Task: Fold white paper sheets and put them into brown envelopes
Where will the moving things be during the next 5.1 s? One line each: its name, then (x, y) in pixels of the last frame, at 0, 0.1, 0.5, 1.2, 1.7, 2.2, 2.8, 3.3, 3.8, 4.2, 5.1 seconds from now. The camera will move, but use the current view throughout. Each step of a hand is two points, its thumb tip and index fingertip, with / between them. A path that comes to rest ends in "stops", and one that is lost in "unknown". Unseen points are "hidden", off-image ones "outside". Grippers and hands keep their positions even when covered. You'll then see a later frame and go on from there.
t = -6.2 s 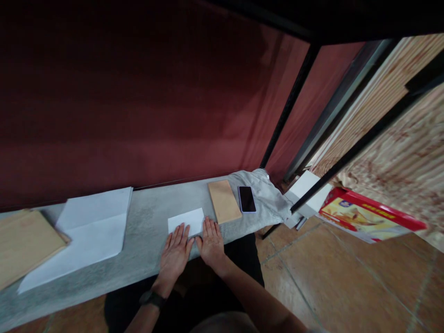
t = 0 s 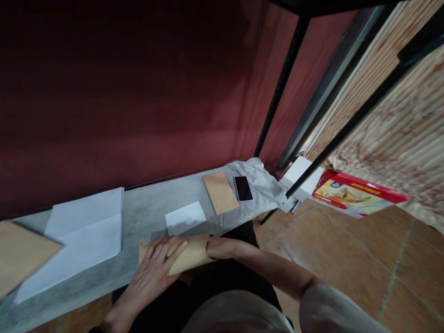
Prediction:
folded white paper: (185, 218) (185, 218) (183, 217) (186, 211) (189, 225) (193, 226) (198, 219) (203, 221) (205, 219) hidden hidden
brown envelope: (182, 253) (168, 251) (142, 251) (135, 258) (147, 252) (161, 244) (174, 235) (178, 230) (175, 214) (177, 213) (179, 210)
left hand: (173, 263)/(185, 242) (164, 262)/(171, 238) (145, 263)/(135, 238) (140, 268)/(128, 242) (150, 263)/(141, 237) (165, 257)/(154, 231) (179, 246)/(171, 221) (181, 242)/(175, 216) (186, 236)/(187, 235) (194, 237)/(189, 237) (170, 233)/(168, 226)

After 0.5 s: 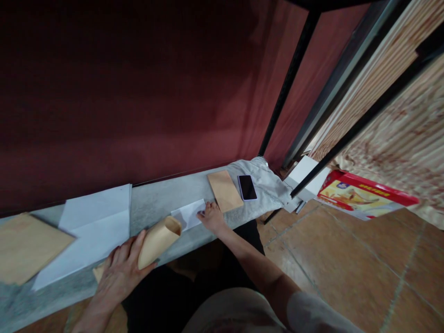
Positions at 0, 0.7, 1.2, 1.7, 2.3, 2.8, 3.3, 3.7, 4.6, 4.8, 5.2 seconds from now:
folded white paper: (189, 215) (191, 209) (194, 222) (198, 223) (203, 217) (208, 219) (210, 217) hidden hidden hidden hidden
brown envelope: (149, 246) (142, 252) (154, 247) (167, 240) (180, 231) (184, 227) (181, 211) (182, 211) (184, 207) (183, 205) (183, 204)
left hand: (152, 258)/(143, 233) (147, 263)/(137, 237) (157, 258)/(148, 233) (171, 253)/(161, 227) (185, 243)/(177, 218) (186, 239)/(181, 213) (191, 233)/(192, 232) (199, 234)/(194, 234) (176, 230)/(174, 223) (183, 230)/(183, 221) (192, 217)/(192, 209)
right hand: (199, 215)/(206, 205) (207, 209)/(204, 206) (212, 215)/(211, 222) (206, 219)/(207, 227) (205, 223)/(203, 223) (207, 222)/(209, 223) (206, 215)/(207, 217) (205, 217)/(206, 218) (205, 222)/(204, 217) (200, 225)/(196, 218) (200, 227)/(195, 219)

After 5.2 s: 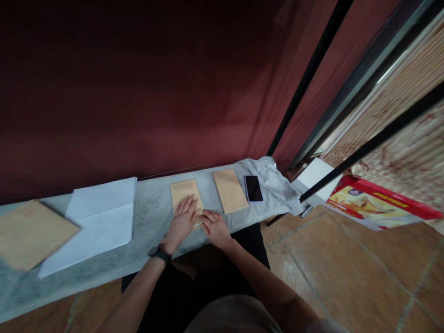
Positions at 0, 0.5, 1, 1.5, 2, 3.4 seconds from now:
left hand: (195, 214)/(195, 205) (197, 207)/(197, 196) (189, 229)/(190, 220) (187, 227)/(187, 227) (183, 225)/(183, 222) (198, 191)/(193, 183)
right hand: (202, 225)/(198, 217) (201, 226)/(197, 216) (201, 225)/(198, 217) (202, 222)/(201, 220) (194, 235)/(192, 223) (196, 237)/(195, 222)

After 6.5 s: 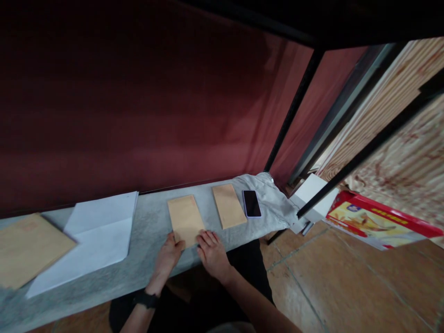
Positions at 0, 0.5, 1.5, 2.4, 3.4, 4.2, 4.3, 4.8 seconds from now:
right hand: (198, 250)/(196, 238) (194, 254)/(195, 238) (206, 247)/(199, 236) (189, 225)/(189, 214) (196, 242)/(195, 228) (197, 257)/(198, 239) stops

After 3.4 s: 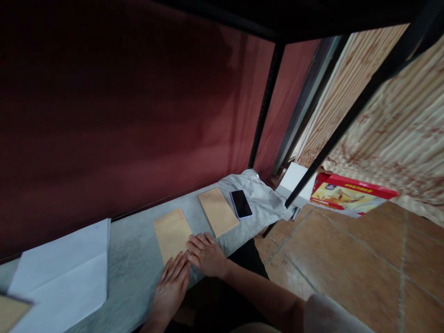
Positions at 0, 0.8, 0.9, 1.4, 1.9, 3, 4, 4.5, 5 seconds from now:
brown envelope: (173, 237) (174, 236) (175, 236) (174, 237) (180, 218) (184, 230) (184, 233) stops
left hand: (184, 275)/(193, 260) (188, 235)/(185, 222) (183, 235)/(178, 224) (173, 257)/(170, 255) (167, 247)/(169, 241) (189, 245)/(184, 233) (196, 232)/(195, 220) (192, 264)/(189, 249) unknown
right hand: (189, 259)/(186, 245) (193, 276)/(191, 256) (193, 275)/(191, 256) (193, 274)/(192, 252) (191, 240)/(187, 246) (193, 278)/(189, 260) (193, 278)/(189, 261) (192, 279)/(190, 261) (192, 269)/(191, 253)

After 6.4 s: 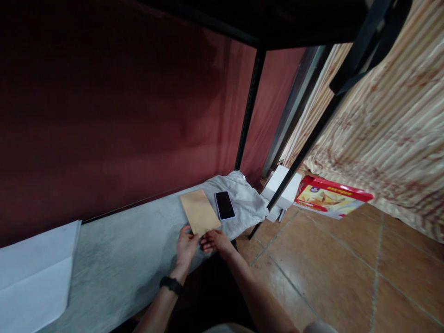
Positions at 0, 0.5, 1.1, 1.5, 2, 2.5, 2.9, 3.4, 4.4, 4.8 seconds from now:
creased white paper sheet: (33, 280) (33, 280) (33, 280) (33, 280) (33, 280) (33, 280) (33, 280) (33, 280) outside outside
right hand: (206, 229)/(204, 238) (210, 221)/(214, 216) stops

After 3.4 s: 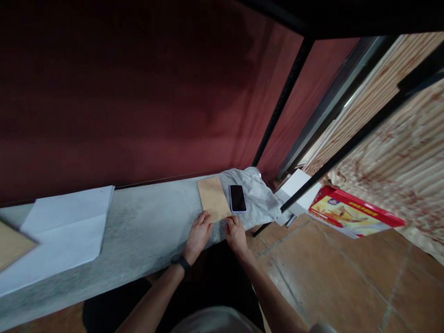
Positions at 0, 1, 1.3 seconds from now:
creased white paper sheet: (64, 231) (48, 239) (50, 236)
left hand: (210, 226)/(214, 217) (93, 254)/(95, 254) (89, 247)/(91, 246)
right hand: (229, 228)/(224, 221) (195, 249)/(185, 238) (195, 248)/(185, 238)

